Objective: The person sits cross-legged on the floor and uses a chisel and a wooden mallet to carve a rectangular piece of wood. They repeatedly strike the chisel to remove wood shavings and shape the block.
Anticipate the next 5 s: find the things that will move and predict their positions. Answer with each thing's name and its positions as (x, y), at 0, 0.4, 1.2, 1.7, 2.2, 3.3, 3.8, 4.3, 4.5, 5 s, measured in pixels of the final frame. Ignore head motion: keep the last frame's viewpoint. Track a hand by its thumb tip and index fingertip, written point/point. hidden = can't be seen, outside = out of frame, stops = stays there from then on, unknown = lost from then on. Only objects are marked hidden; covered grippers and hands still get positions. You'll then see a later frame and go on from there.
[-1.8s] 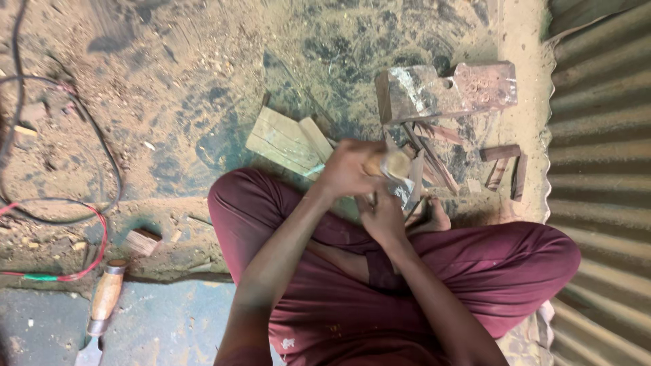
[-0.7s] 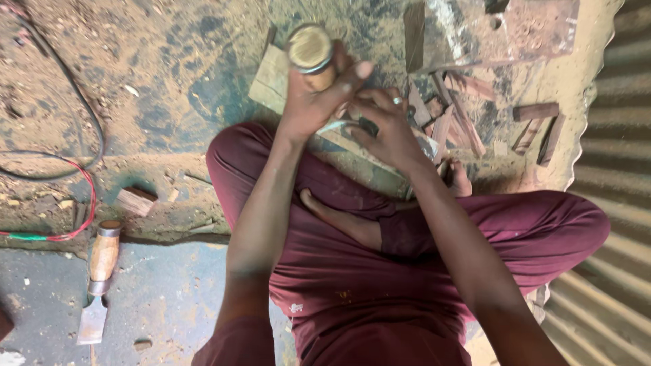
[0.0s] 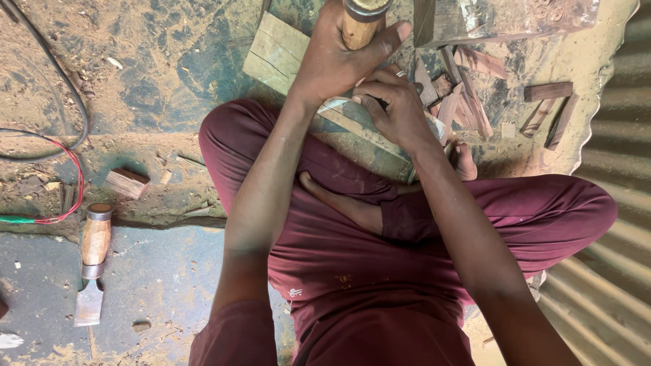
wooden-handled chisel with dark blade: (358, 30) (367, 31) (367, 26) (359, 37) (362, 40) (369, 45) (361, 56) (362, 48) (356, 53) (354, 51)
wooden-handled hammer: hidden hidden hidden hidden hidden outside (455, 107) (463, 101) outside outside
left hand: (406, 30)/(379, 48) (412, 33)/(398, 28) (411, 27)/(391, 24) (405, 29)/(392, 27) (402, 35)/(390, 27) (397, 54)/(400, 34) (394, 63)/(401, 32) (396, 63)/(395, 35) (392, 65)/(393, 44) (393, 66)/(387, 53)
right hand: (358, 100)/(355, 91) (357, 100)/(354, 91) (353, 103)/(356, 96) (351, 104)/(356, 93) (352, 105)/(355, 94) (562, 116)/(586, 106) (466, 132)/(487, 58) (453, 148)/(468, 79) (554, 158)/(578, 120) (555, 151)/(598, 65)

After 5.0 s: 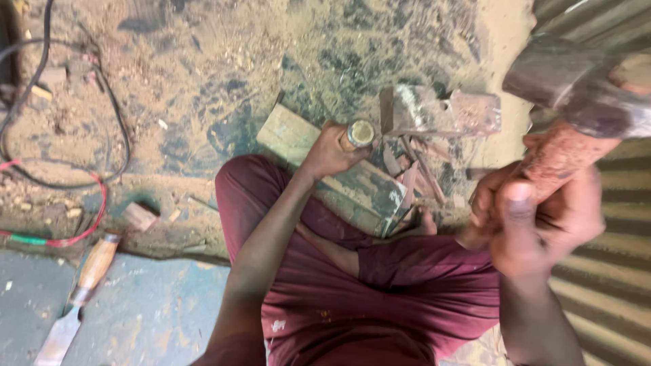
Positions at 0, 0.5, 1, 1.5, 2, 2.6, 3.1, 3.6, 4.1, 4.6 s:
wooden-handled chisel with dark blade: (349, 140) (349, 139) (351, 142) (350, 143) (337, 150) (271, 146) (291, 126) (315, 134) (320, 131) (322, 132)
wooden-handled hammer: (554, 158) (583, 229) (550, 181) (418, 194) (383, 246) (386, 266) stops
small flat wood piece: hidden hidden hidden hidden (359, 174) (316, 146) (329, 163) (338, 162) stops
left hand: (374, 151)/(370, 143) (373, 151)/(370, 143) (378, 154)/(375, 145) (374, 152)/(372, 141) (362, 154)/(354, 152) (258, 118)/(259, 133) (318, 110)/(312, 120) (344, 134)/(328, 140) (349, 133)/(337, 131) (349, 133)/(337, 135)
right hand: (463, 184)/(475, 144) (448, 200)/(451, 180) (438, 193)/(450, 156) (410, 185)/(404, 175) (367, 198)/(373, 184) (336, 178)/(334, 159) (336, 181)/(338, 165) (343, 183)/(346, 161) stops

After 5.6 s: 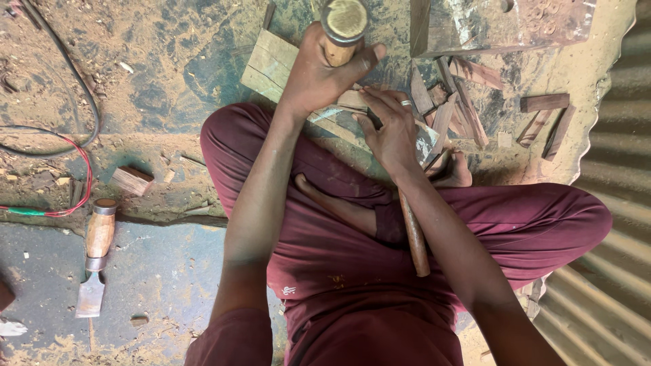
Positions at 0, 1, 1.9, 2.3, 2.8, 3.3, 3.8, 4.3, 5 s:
wooden-handled chisel with dark blade: (338, 53) (350, 72) (335, 72) (351, 65) (349, 69) (348, 79) (242, 68) (214, 54) (228, 62)
wooden-handled hammer: (410, 217) (410, 217) (399, 201) (589, 247) (605, 287) (425, 180) (405, 210) (386, 215) (386, 215)
small flat wood piece: (352, 101) (365, 111) (297, 69) (297, 69) (297, 69) (297, 69) (297, 69) (299, 82) (312, 93)
left hand: (383, 55)/(359, 64) (389, 69)/(375, 75) (377, 78)/(370, 74) (379, 85)/(381, 65) (379, 89)/(382, 70) (380, 97)/(382, 74) (248, 36)/(249, 55) (187, 18)/(206, 52) (245, 37)/(246, 61)
right hand: (357, 120)/(362, 91) (359, 119)/(362, 94) (390, 176)/(400, 156) (526, 174)/(586, 120) (432, 131)/(437, 81) (424, 137)/(417, 142) (401, 147)/(409, 156) (359, 115)/(357, 87) (355, 121)/(357, 95)

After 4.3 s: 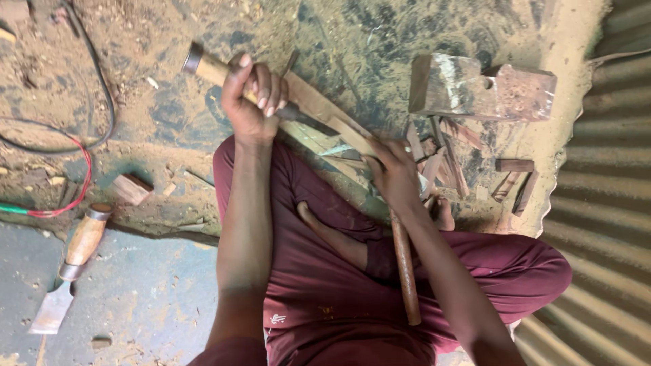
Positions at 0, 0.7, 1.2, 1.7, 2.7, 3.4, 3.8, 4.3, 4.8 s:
wooden-handled chisel with dark blade: (259, 94) (274, 102) (310, 96) (330, 104) (332, 130) (332, 132) (344, 102) (357, 113) (360, 118)
wooden-handled hammer: (402, 244) (402, 244) (402, 244) (402, 244) (402, 244) (402, 244) (402, 234) (546, 233) (419, 194)
small flat wood piece: (344, 126) (344, 136) (358, 143) (363, 145) (347, 138) (347, 141) (362, 148) stops
left hand: (245, 63)/(252, 91) (293, 85)/(287, 104) (342, 90)/(323, 104) (369, 99)/(352, 110) (369, 87)/(358, 101) (367, 90)/(358, 102) (378, 101)/(365, 101) (381, 123)/(376, 117) (379, 132)/(375, 119)
right hand: (366, 159)/(367, 136) (360, 164)/(364, 142) (361, 162)/(364, 140) (361, 161)/(364, 140) (335, 143)/(334, 139) (333, 143)/(336, 141) (391, 203)/(408, 192) (527, 196)/(518, 184) (436, 161)/(432, 151)

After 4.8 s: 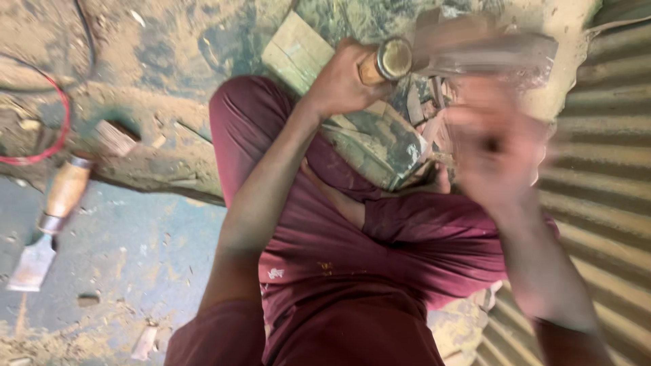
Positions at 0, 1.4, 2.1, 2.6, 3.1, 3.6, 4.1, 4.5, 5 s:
wooden-handled chisel with dark blade: (371, 70) (247, 37) (318, 43) (326, 58) (333, 70) (340, 82) (344, 89) (352, 92) (379, 53)
wooden-handled hammer: (488, 112) hidden hidden hidden hidden hidden hidden hidden (420, 206)
small flat wood piece: (374, 107) (347, 87) (355, 101) (356, 97) (357, 98) (355, 99) (359, 101) (362, 104) (356, 103)
left hand: (391, 86)/(388, 72) outside/(234, 26) (326, 30)/(320, 53) unknown
right hand: (464, 107)/(459, 97) (357, 117)/(368, 100) (358, 120)/(372, 103) (356, 118)/(373, 98) (354, 118)/(372, 100) (352, 119)/(369, 101) (354, 120)/(371, 101) (355, 121)/(372, 103) (397, 165)/(412, 150)

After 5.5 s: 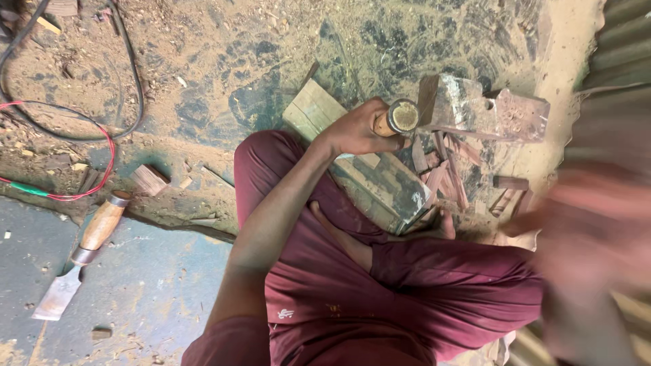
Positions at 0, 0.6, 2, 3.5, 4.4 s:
wooden-handled chisel with dark blade: (384, 123) (382, 126) (361, 97) (389, 110) (391, 114)
wooden-handled hammer: (595, 203) (471, 166) (415, 244) (415, 244) (514, 192)
small flat wood piece: (366, 158) hidden (368, 139) (373, 153) hidden
left hand: (400, 150)/(403, 134) (396, 154)/(398, 128) (384, 103)/(377, 98) (419, 114)/(401, 120) (416, 129)/(416, 117)
right hand: (490, 184)/(513, 148) (458, 152)/(461, 124) (369, 157)/(371, 147) (373, 158)/(370, 150) (472, 193)/(487, 170)

